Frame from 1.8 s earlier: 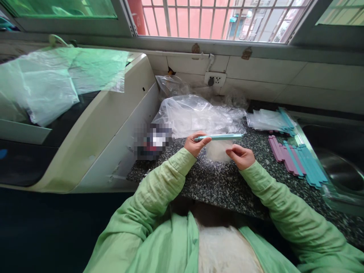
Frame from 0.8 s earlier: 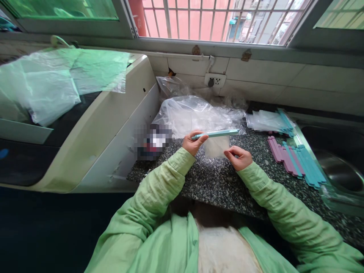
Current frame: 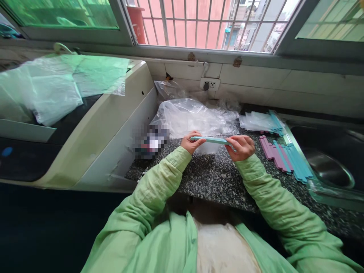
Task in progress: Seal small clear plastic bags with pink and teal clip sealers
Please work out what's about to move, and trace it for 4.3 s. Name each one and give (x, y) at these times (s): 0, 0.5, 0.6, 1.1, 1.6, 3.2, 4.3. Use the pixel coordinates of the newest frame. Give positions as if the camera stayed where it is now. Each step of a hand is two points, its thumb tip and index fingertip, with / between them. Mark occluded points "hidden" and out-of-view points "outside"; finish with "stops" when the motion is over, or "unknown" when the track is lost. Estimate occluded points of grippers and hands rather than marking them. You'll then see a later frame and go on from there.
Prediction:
small clear bag with teal clip sealer: (209, 143) (232, 136) (241, 132) (267, 116) (265, 119) (255, 119) (255, 119)
crumpled clear plastic bag: (225, 121) (225, 121) (225, 121) (225, 121) (225, 121) (240, 88) (219, 90)
small clear plastic bag: hidden hidden hidden hidden hidden (217, 129) (208, 140)
left hand: (207, 139)/(203, 139) (231, 129)/(224, 132) (240, 126)/(233, 129) (255, 120)/(251, 122) (254, 122)/(251, 123) (213, 133)/(213, 130) (209, 142)/(207, 143)
right hand: (225, 144)/(226, 138) (243, 140)/(243, 135) (251, 137)/(251, 132) (273, 122)/(275, 122) (270, 124)/(274, 127) (254, 90)/(252, 91) (218, 96)/(217, 92)

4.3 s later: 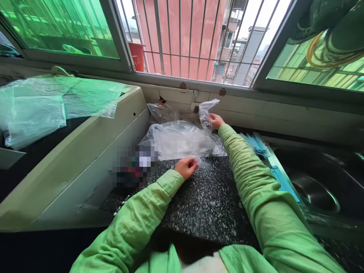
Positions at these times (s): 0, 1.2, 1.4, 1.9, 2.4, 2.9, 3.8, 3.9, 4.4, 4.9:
crumpled clear plastic bag: (207, 114) (191, 121) stops
small clear plastic bag: (197, 162) (206, 167) (208, 169) (206, 166) (205, 164) (205, 167) (207, 168) (209, 168) (210, 169) (212, 169)
left hand: (198, 165)/(196, 166) (203, 170)/(200, 166) (204, 168)/(200, 168) (202, 163)/(200, 167) (197, 158)/(197, 163) (196, 158)/(195, 162) (200, 161)/(197, 166) (201, 164)/(197, 167) (200, 167)/(196, 168) (199, 169)/(197, 170)
right hand: (206, 119)/(206, 116) (214, 169)/(213, 170) (214, 169)/(213, 170) (215, 170)/(214, 171) (218, 169)/(217, 171) (217, 170)/(217, 173) (217, 167)/(219, 170) (217, 167)/(219, 170) (221, 166)/(223, 168) (222, 164)/(225, 167)

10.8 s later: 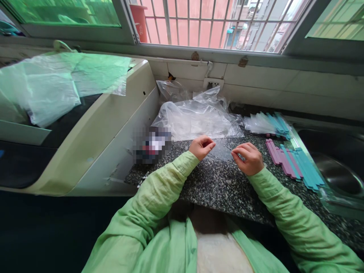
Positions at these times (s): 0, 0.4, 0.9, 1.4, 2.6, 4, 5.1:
small clear plastic bag: (222, 151) (223, 151) (224, 151) (225, 154) (225, 154) (228, 156) (229, 157)
left hand: (217, 143)/(213, 146) (217, 143)/(213, 147) (217, 144)/(214, 147) (220, 147)/(217, 150) (222, 152)/(220, 154) (223, 153)/(220, 154) (222, 150)/(219, 151)

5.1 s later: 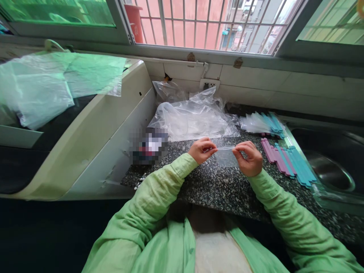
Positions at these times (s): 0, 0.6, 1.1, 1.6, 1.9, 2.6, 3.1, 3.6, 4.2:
small clear plastic bag: (226, 156) (218, 159) (215, 158) (214, 164) (215, 165) (219, 156) (221, 160) (225, 158) (229, 155)
left hand: (219, 150)/(216, 151) (217, 147)/(213, 149) (218, 146)/(212, 148) (220, 152)/(215, 153) (221, 152)/(216, 153) (220, 151)/(215, 153) (222, 157)/(218, 159) (222, 156)/(216, 157) (222, 154)/(213, 157)
right hand: (234, 150)/(234, 152) (229, 152)/(230, 153) (228, 152)/(229, 155) (223, 155)/(224, 158) (224, 155)/(225, 158) (230, 149)/(231, 153) (229, 150)/(230, 153) (234, 147)/(234, 150) (240, 143)/(240, 147)

